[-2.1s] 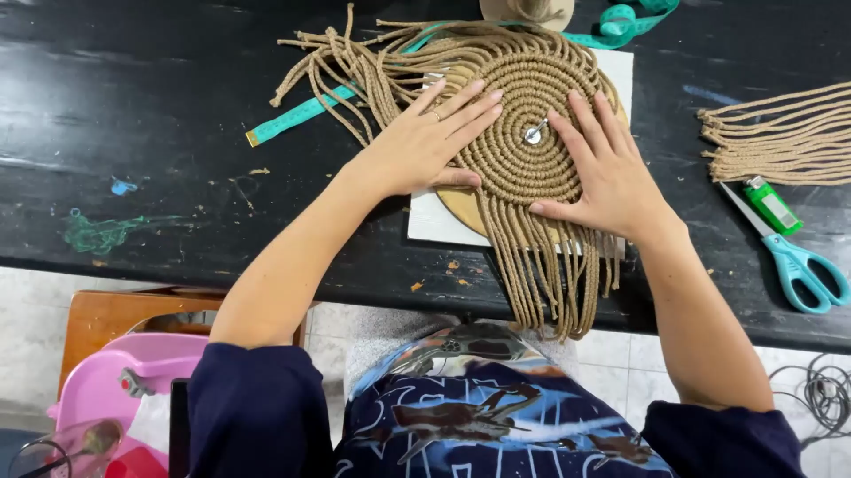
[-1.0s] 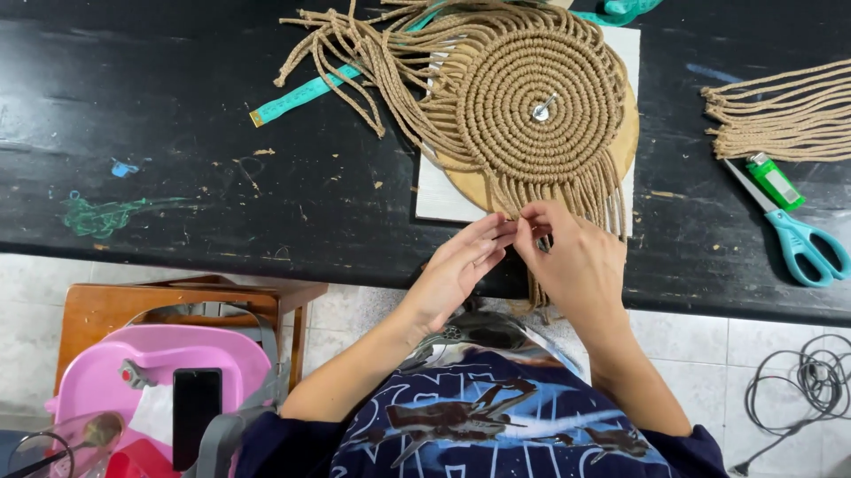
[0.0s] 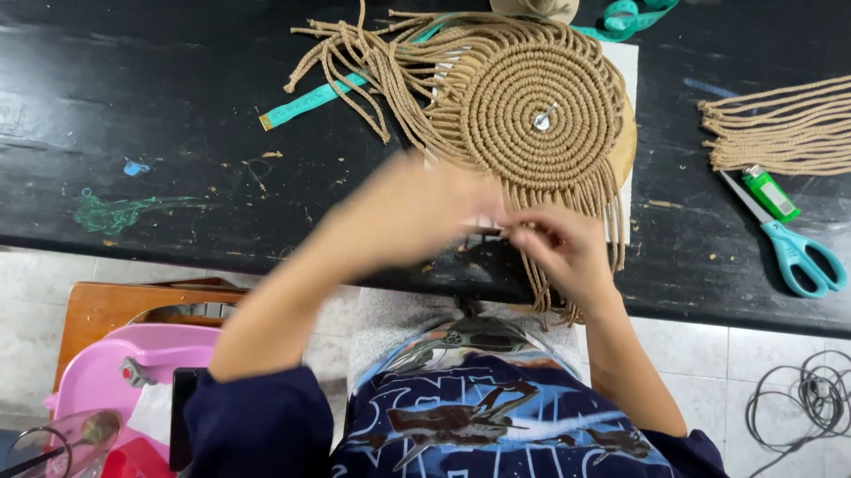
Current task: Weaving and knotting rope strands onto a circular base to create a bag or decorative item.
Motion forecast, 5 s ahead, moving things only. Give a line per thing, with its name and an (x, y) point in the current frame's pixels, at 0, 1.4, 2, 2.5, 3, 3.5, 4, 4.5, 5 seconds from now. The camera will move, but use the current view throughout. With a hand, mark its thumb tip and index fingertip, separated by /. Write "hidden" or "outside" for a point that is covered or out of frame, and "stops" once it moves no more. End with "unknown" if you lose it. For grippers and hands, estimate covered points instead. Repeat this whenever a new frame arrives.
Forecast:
left hand: (492, 212)/(495, 217) (476, 224)/(449, 173) (488, 195)/(490, 173) (467, 176)/(468, 183) (435, 196)/(430, 201) (533, 178)/(533, 161) (513, 189)/(515, 175) (507, 203)/(496, 187) (429, 229)/(406, 244)
right hand: (511, 230)/(503, 219) (506, 205)/(506, 204) (511, 213)/(517, 184) (513, 187)/(513, 177) (506, 184)/(514, 185) (543, 180)/(537, 174) (519, 189)/(524, 176) (514, 194)/(522, 177) (518, 197)/(525, 185)

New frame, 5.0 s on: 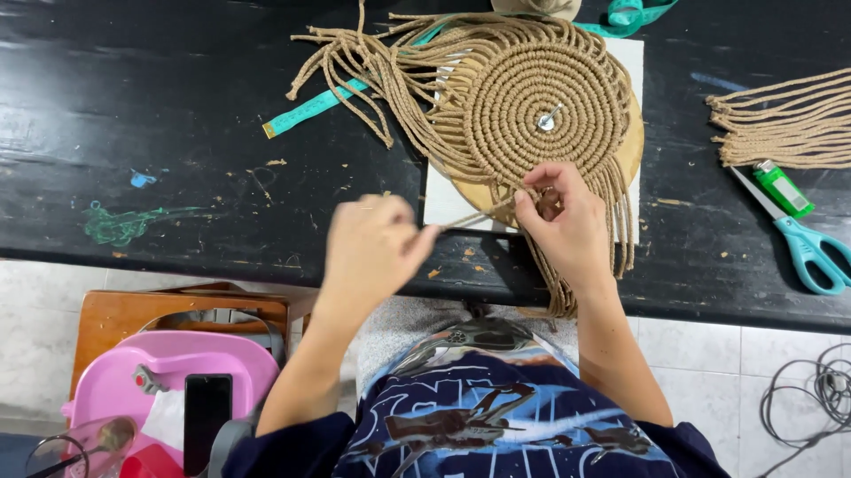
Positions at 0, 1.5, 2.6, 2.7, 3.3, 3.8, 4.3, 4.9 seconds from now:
left hand: (434, 229)/(410, 245) (480, 197)/(464, 196) (491, 265)/(489, 228) (492, 272)/(494, 228) (505, 249)/(513, 218) (531, 250)/(528, 263) (519, 230)/(515, 207) (524, 192)/(520, 187)
right hand: (523, 195)/(530, 183) (514, 187)/(516, 176) (518, 254)/(535, 249) (522, 252)/(536, 249) (517, 243)/(525, 237) (531, 233)/(519, 220) (538, 206)/(542, 198) (529, 213)/(530, 205)

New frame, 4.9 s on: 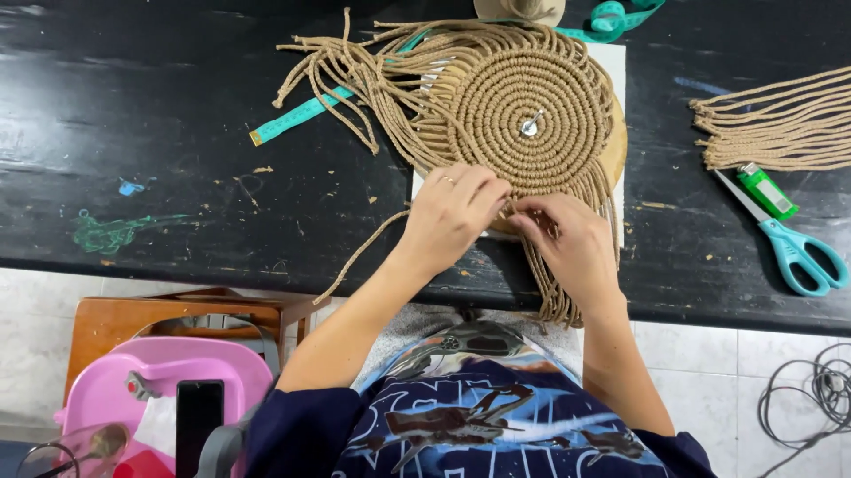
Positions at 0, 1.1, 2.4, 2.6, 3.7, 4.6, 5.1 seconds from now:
left hand: (508, 194)/(503, 189) (432, 197)/(433, 183) (454, 211)/(442, 214) (434, 238)/(432, 231) (506, 216)/(496, 196) (495, 217)/(498, 196) (490, 197)/(478, 197)
right hand: (513, 215)/(514, 207) (519, 213)/(528, 197) (501, 190)/(511, 192) (500, 190)/(510, 192) (519, 201)/(524, 200) (505, 195)/(507, 188) (506, 201)/(512, 193)

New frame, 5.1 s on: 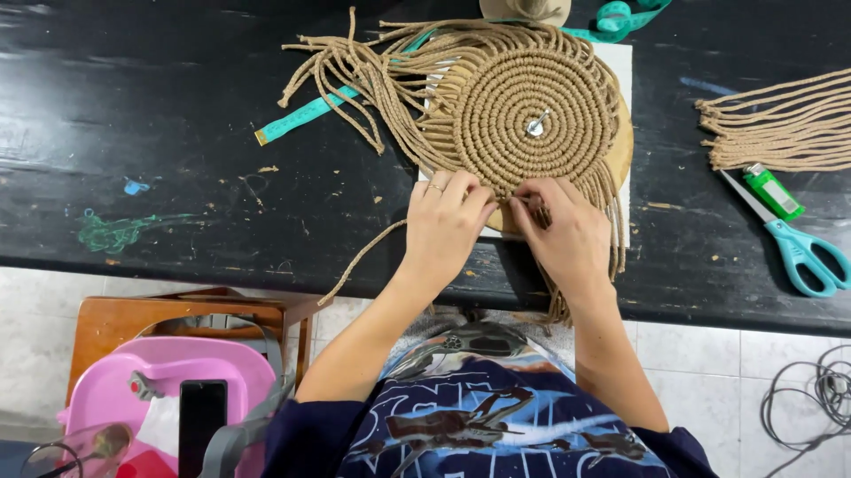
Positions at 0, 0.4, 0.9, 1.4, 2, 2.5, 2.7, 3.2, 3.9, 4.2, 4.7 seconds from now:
left hand: (495, 198)/(484, 198) (467, 205)/(460, 206) (484, 217)/(473, 217) (503, 191)/(494, 186) (512, 258)/(530, 233) (472, 119)/(469, 105) (522, 209)/(509, 201) (525, 243)/(514, 231) (491, 210)/(502, 196) (495, 199)/(500, 190) (467, 217)/(464, 227)
right hand: (511, 202)/(518, 195) (508, 194)/(515, 192) (502, 195)/(502, 190) (520, 228)/(544, 223) (534, 226)/(534, 216) (549, 201)/(546, 196) (540, 199)/(543, 194) (528, 217)/(532, 218) (536, 208)/(537, 193) (521, 217)/(530, 198) (516, 199)/(522, 194)

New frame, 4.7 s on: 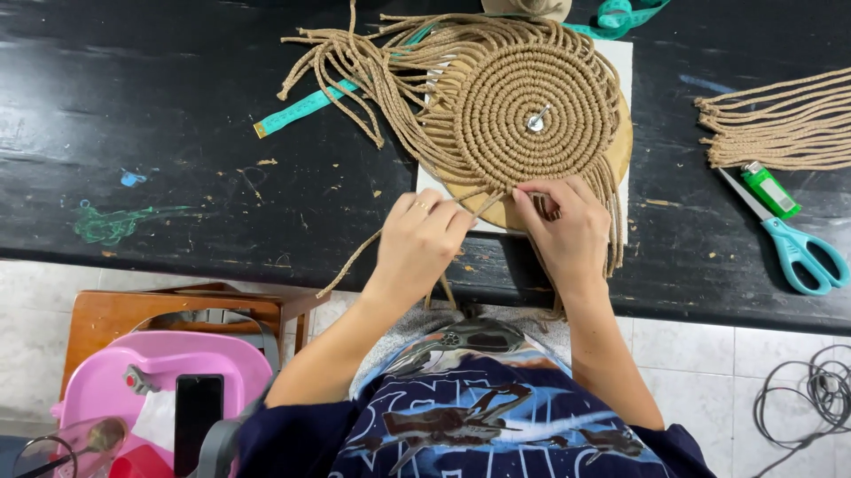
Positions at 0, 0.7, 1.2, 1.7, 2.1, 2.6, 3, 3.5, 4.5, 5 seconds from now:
left hand: (466, 209)/(463, 219) (523, 192)/(528, 187) (513, 205)/(510, 196) (505, 270)/(473, 265) (466, 204)/(458, 201) (485, 204)/(477, 205) (493, 208)/(479, 210) (510, 188)/(502, 174) (511, 277)/(507, 237) (546, 276)/(541, 296)
right hand: (516, 191)/(521, 186) (525, 204)/(542, 178) (519, 204)/(524, 204) (522, 197)/(526, 201) (530, 207)/(540, 192) (516, 188)/(527, 190) (506, 196)/(507, 190) (519, 193)/(530, 183) (536, 242)/(550, 243) (549, 210)/(522, 208)

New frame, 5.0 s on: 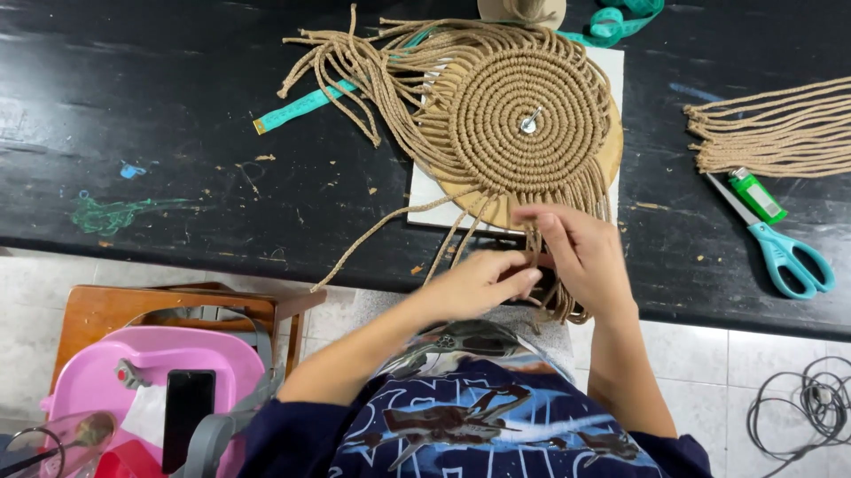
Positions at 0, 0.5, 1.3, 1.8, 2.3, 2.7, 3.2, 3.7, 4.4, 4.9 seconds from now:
left hand: (538, 274)/(533, 294) (525, 226)/(522, 186) (496, 333)/(459, 326) (486, 211)/(471, 208) (503, 210)/(490, 198) (490, 208)/(478, 208) (506, 198)/(504, 189) (523, 197)/(521, 184) (512, 220)/(503, 217) (524, 228)/(511, 199)
right hand: (541, 209)/(515, 207) (544, 194)/(546, 182) (534, 209)/(535, 213) (528, 213)/(551, 169) (529, 208)/(528, 192) (513, 194)/(520, 190) (538, 187)/(522, 191) (533, 195)/(536, 188) (525, 200)/(526, 206) (522, 195)/(527, 206)

